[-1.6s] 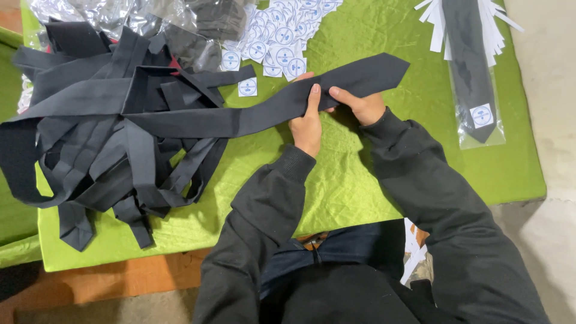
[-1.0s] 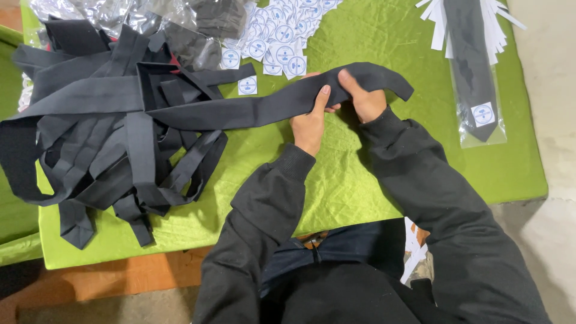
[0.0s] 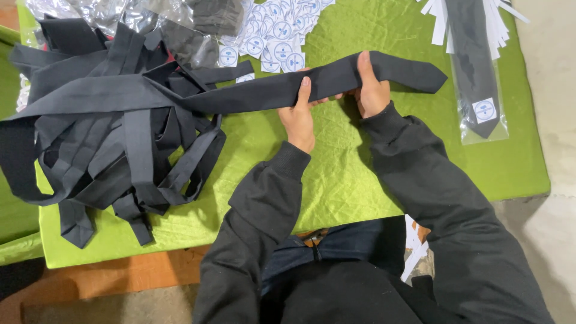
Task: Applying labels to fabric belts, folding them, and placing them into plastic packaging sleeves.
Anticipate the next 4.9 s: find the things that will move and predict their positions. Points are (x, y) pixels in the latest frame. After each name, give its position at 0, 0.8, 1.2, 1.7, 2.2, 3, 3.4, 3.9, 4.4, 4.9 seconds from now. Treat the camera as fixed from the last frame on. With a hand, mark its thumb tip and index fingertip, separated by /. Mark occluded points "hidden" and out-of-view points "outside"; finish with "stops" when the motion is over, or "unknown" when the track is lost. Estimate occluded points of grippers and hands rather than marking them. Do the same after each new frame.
dark gray fabric necktie: (275, 92) (281, 90) (286, 95) (290, 97) (317, 88) (323, 88) (326, 86) (330, 89) (328, 94) (344, 82)
left hand: (308, 81)/(309, 73) (318, 82)/(322, 82) (322, 83)/(323, 82) (324, 85)/(319, 70) (306, 85)/(302, 75) (308, 83)/(313, 77) (309, 85)/(304, 71) (316, 88)/(308, 64) (314, 84)/(321, 75) (311, 82)/(322, 80)
right hand: (357, 58)/(345, 63) (361, 58)/(353, 57) (343, 69)/(344, 71) (339, 73)/(340, 77) (358, 61)/(353, 58) (354, 63)/(349, 62) (352, 67)/(343, 67) (351, 65)/(349, 76) (336, 76)/(333, 82) (339, 70)/(332, 81)

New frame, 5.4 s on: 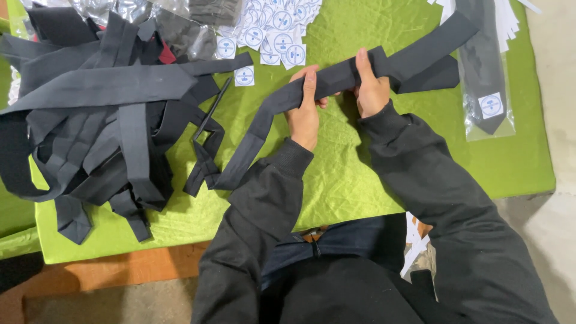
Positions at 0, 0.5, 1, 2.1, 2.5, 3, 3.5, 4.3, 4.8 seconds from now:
dark gray fabric necktie: (340, 77) (341, 81) (339, 81) (362, 75) (378, 66) (378, 67) (390, 76) (398, 80) (408, 93)
right hand: (354, 59)/(352, 58) (351, 58)/(344, 67) (349, 60)/(348, 70) (337, 67)/(336, 88) (349, 59)/(338, 76) (340, 64)/(334, 87) (332, 72)/(332, 94) (333, 72)/(330, 96) (328, 75)/(331, 102)

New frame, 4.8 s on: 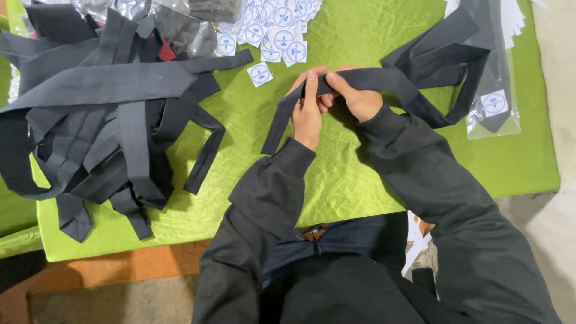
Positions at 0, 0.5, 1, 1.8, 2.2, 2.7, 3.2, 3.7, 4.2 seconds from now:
dark gray fabric necktie: (409, 90) (412, 63) (418, 64) (426, 65) (427, 66) (418, 66) (414, 69) (410, 69) (410, 68)
left hand: (313, 74)/(328, 72) (314, 74)/(331, 73) (314, 74)/(330, 75) (315, 74)/(331, 79) (347, 91)/(353, 93) (331, 84)/(330, 65) (326, 77)/(338, 81) (312, 69)/(334, 63) (316, 71)/(334, 65)
right hand: (329, 72)/(331, 100) (334, 68)/(326, 77) (342, 63)/(336, 80) (343, 60)/(334, 83) (358, 53)/(340, 52) (336, 71)/(328, 52) (330, 75)/(324, 61) (321, 82)/(320, 57) (323, 80)/(321, 61)

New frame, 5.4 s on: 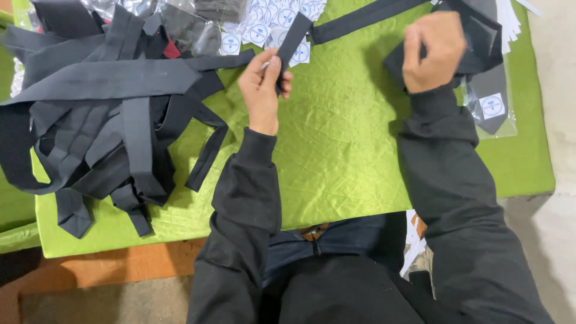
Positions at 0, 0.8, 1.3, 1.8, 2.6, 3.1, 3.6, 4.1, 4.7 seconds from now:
dark gray fabric necktie: (396, 45) (407, 53) (406, 52) (395, 53) (377, 59) (374, 56) (360, 57) (356, 63) (352, 91)
left hand: (277, 61)/(278, 49) (335, 101)/(328, 55) (325, 79)/(336, 81) (300, 74)/(253, 54) (303, 79)/(250, 62) (302, 74)/(307, 53) (290, 71)/(303, 61) (281, 70)/(294, 61) (322, 77)/(316, 79)
right hand: (415, 26)/(407, 33) (336, 73)/(329, 81) (327, 92)/(341, 111) (346, 76)/(350, 99) (350, 64)/(342, 76) (359, 58)/(339, 67) (377, 42)/(363, 46) (433, 25)/(395, 71) (366, 54)/(360, 80)

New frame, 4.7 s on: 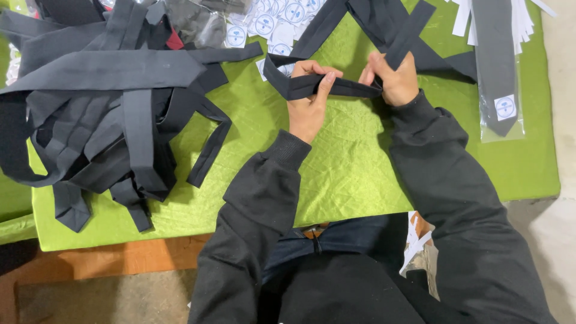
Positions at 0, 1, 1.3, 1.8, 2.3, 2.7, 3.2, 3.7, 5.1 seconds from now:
dark gray fabric necktie: (360, 88) (358, 67) (376, 64) (382, 68) (382, 65) (384, 71) (382, 78) (384, 73) (385, 71)
left hand: (330, 73)/(324, 75) (338, 76)/(324, 84) (334, 74)/(330, 75) (322, 71)/(328, 63) (327, 73)/(326, 72) (323, 73)/(321, 49) (330, 75)/(311, 42) (320, 72)/(320, 61) (311, 70)/(300, 58)
right hand: (375, 50)/(368, 78) (367, 54)/(356, 66) (357, 63)/(352, 83) (360, 63)/(348, 82) (360, 61)/(351, 92) (360, 64)/(348, 84) (349, 69)/(342, 85) (357, 59)/(343, 84) (357, 62)/(345, 87)

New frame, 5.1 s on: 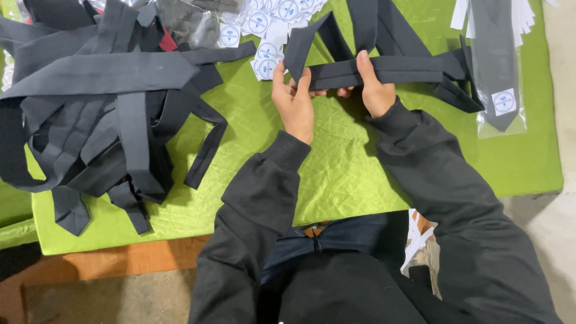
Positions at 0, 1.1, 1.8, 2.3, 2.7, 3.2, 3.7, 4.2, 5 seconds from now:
left hand: (307, 69)/(296, 57) (314, 72)/(324, 70) (298, 72)/(297, 59) (314, 73)/(302, 58) (308, 74)/(314, 66) (310, 74)/(303, 62) (316, 75)/(315, 65) (311, 75)/(301, 59) (308, 75)/(296, 63)
right hand: (353, 60)/(342, 85) (350, 64)/(343, 84) (346, 68)/(337, 87) (338, 77)/(335, 85) (352, 65)/(343, 82) (347, 71)/(335, 76) (338, 75)/(332, 78) (345, 70)/(335, 66) (355, 67)/(346, 62)

